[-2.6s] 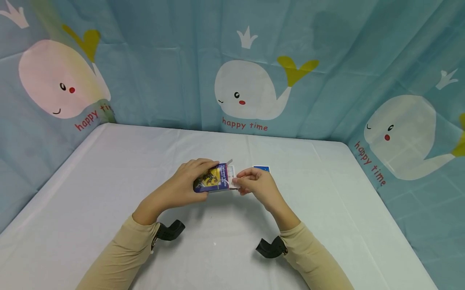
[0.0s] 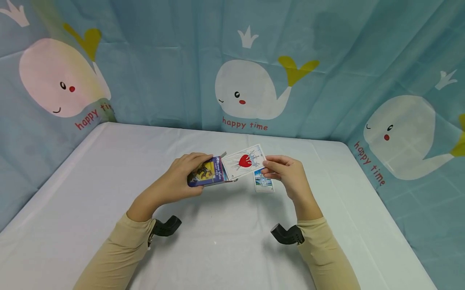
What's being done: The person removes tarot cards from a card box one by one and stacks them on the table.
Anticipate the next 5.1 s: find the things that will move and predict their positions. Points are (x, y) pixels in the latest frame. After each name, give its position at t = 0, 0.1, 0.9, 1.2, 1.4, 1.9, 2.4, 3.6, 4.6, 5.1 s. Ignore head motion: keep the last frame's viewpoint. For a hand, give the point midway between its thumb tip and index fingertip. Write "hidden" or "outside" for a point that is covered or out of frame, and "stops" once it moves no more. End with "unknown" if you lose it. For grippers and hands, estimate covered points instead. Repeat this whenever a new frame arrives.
tarot card with red heart: (244, 161) (247, 160) (269, 156) (271, 162) (271, 164) (274, 169) (271, 172) (265, 177) (263, 179) (263, 181)
right hand: (261, 160) (264, 159) (283, 155) (284, 156) (283, 156) (280, 155) (272, 157) (266, 164) stops

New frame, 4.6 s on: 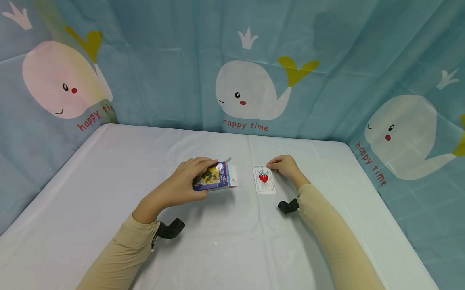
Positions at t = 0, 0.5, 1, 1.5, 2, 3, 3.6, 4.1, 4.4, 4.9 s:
right hand: (264, 166) (266, 164) (265, 165) (248, 170) (235, 177) (227, 178) (229, 179) (232, 183) (237, 180) (242, 179)

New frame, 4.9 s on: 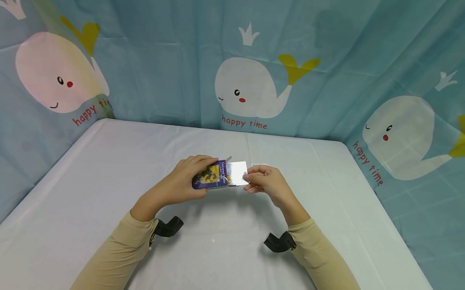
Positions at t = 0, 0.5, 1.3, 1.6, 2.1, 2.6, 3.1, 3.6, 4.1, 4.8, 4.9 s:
tarot card with green and red figure: (237, 173) (238, 171) (244, 168) (248, 167) (255, 164) (262, 164) (268, 165) (269, 168) (269, 172) stops
right hand: (241, 177) (247, 175) (259, 171) (263, 170) (269, 167) (276, 166) (283, 163) (282, 161) (275, 157) (271, 157) (270, 157)

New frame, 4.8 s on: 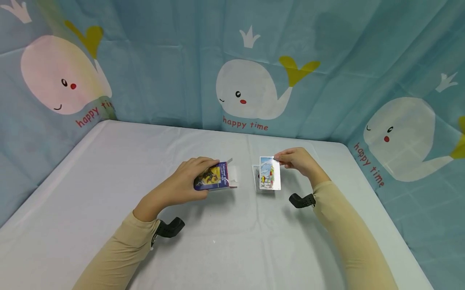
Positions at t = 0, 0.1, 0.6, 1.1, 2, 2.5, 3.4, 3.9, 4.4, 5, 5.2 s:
right hand: (272, 158) (271, 158) (267, 161) (264, 163) (262, 165) (262, 166) (270, 177) (266, 181) (261, 186) (262, 180) (259, 172)

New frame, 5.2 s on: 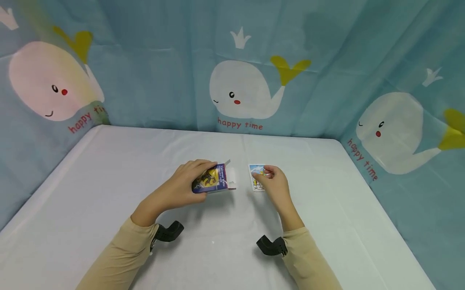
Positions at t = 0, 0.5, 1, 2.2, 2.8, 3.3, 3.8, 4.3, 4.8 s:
tarot card with wooden wands: hidden hidden hidden hidden (236, 179) (236, 176) (236, 171) (239, 168) (241, 166)
right hand: (254, 172) (235, 173) (227, 176) (228, 179) (233, 176) (236, 175) (243, 176) (251, 173) (255, 170)

